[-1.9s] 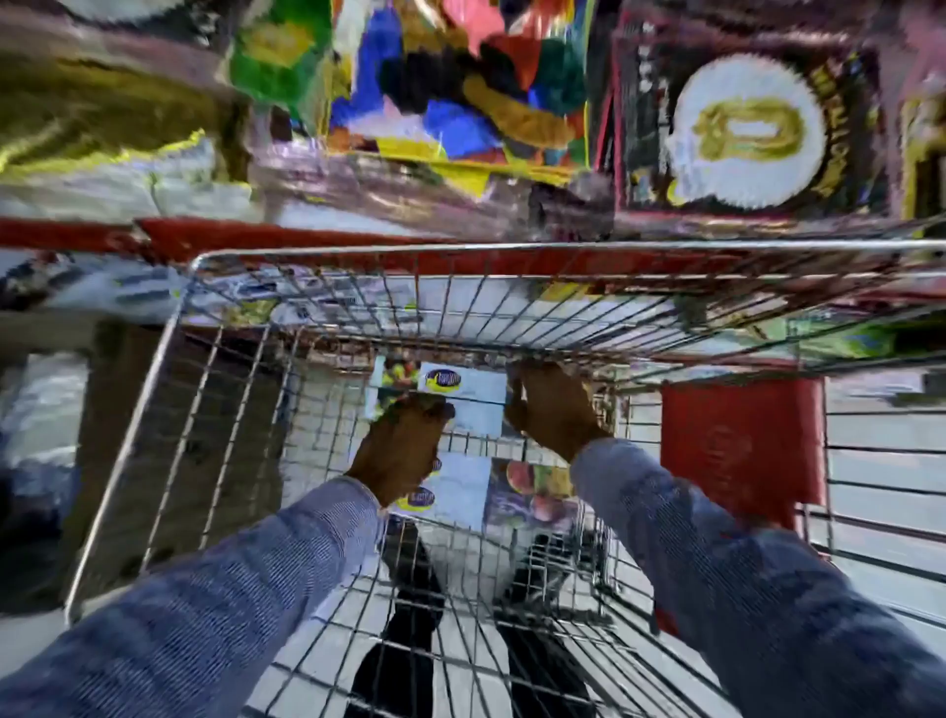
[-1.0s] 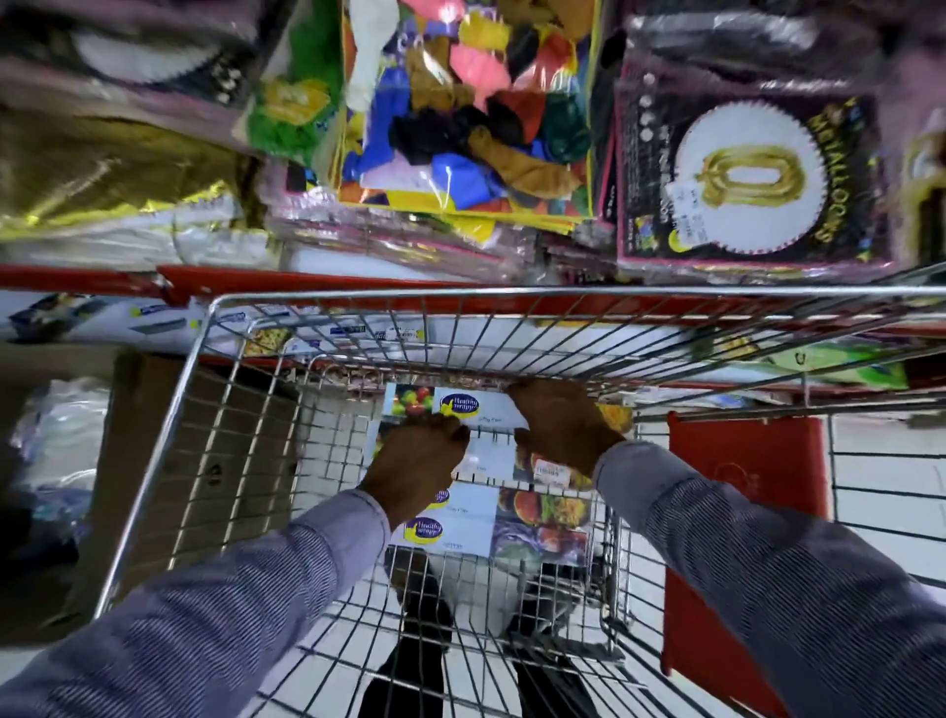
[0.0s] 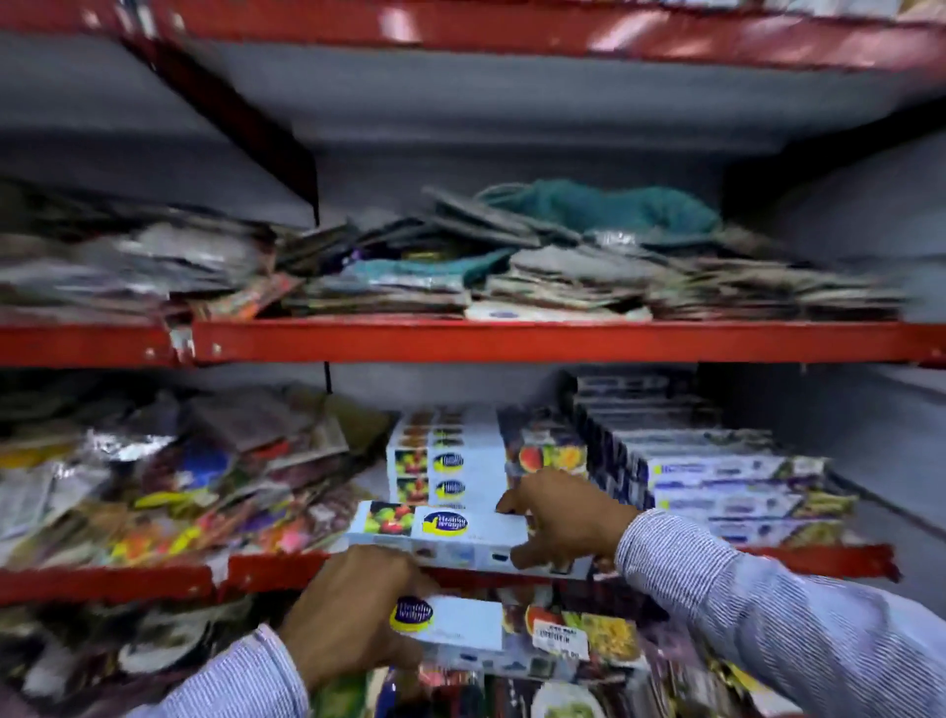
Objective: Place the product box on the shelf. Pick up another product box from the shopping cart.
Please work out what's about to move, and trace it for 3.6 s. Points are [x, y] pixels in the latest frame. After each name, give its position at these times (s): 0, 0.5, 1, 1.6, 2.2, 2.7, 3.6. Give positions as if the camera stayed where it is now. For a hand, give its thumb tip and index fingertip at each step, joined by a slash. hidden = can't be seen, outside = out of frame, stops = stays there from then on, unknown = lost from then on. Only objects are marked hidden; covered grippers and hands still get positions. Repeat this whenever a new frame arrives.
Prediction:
light blue cling film box: [473, 536] [484, 481] [484, 471] [485, 460] stops
light blue cling film box: [495, 634] [493, 564] [486, 562] [489, 511] [492, 520] [487, 517] [495, 512]
left hand: [419, 656]/[446, 584] [434, 573]/[445, 523] [440, 567]/[444, 515] [465, 517]/[465, 476] [462, 510]/[468, 492] [459, 505]/[467, 480] outside
right hand: [510, 556]/[501, 508] [500, 498]/[493, 462] [502, 503]/[492, 467] [512, 477]/[506, 480] [514, 491]/[508, 480] [515, 490]/[507, 479] outside

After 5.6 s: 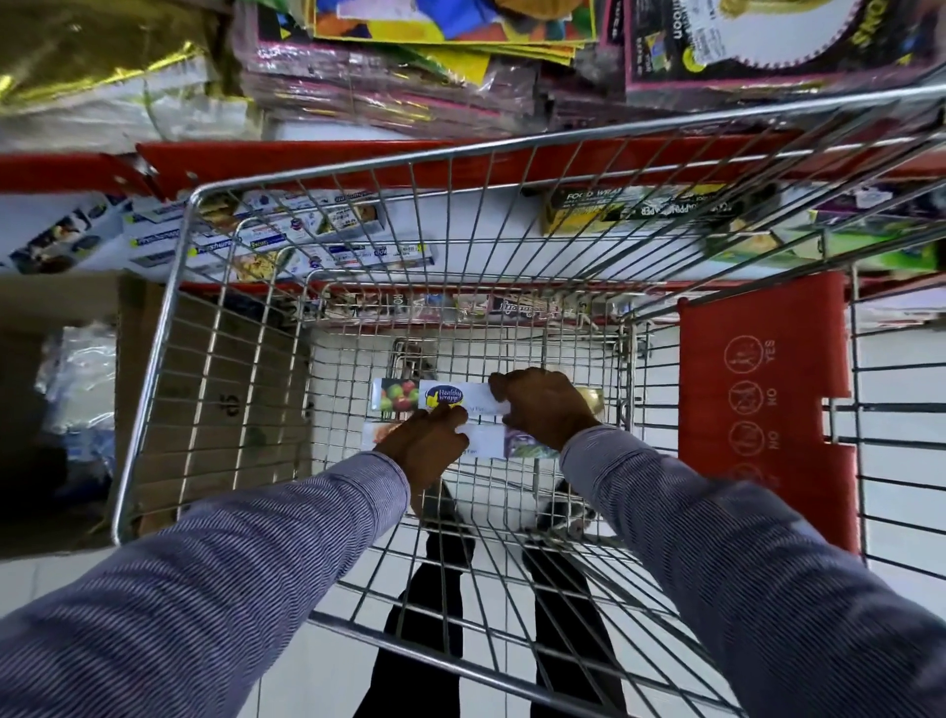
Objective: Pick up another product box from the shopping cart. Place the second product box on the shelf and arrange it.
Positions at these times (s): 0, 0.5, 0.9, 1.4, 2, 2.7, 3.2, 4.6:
light blue cling film box: [485, 397] [511, 324] hidden hidden hidden hidden hidden hidden
light blue cling film box: [466, 440] [491, 403] outside hidden hidden hidden hidden hidden
left hand: [439, 441]/[453, 436] [442, 442]/[462, 394] [398, 143]/outside unknown
right hand: [511, 416]/[497, 380] [550, 354]/[539, 304] outside unknown

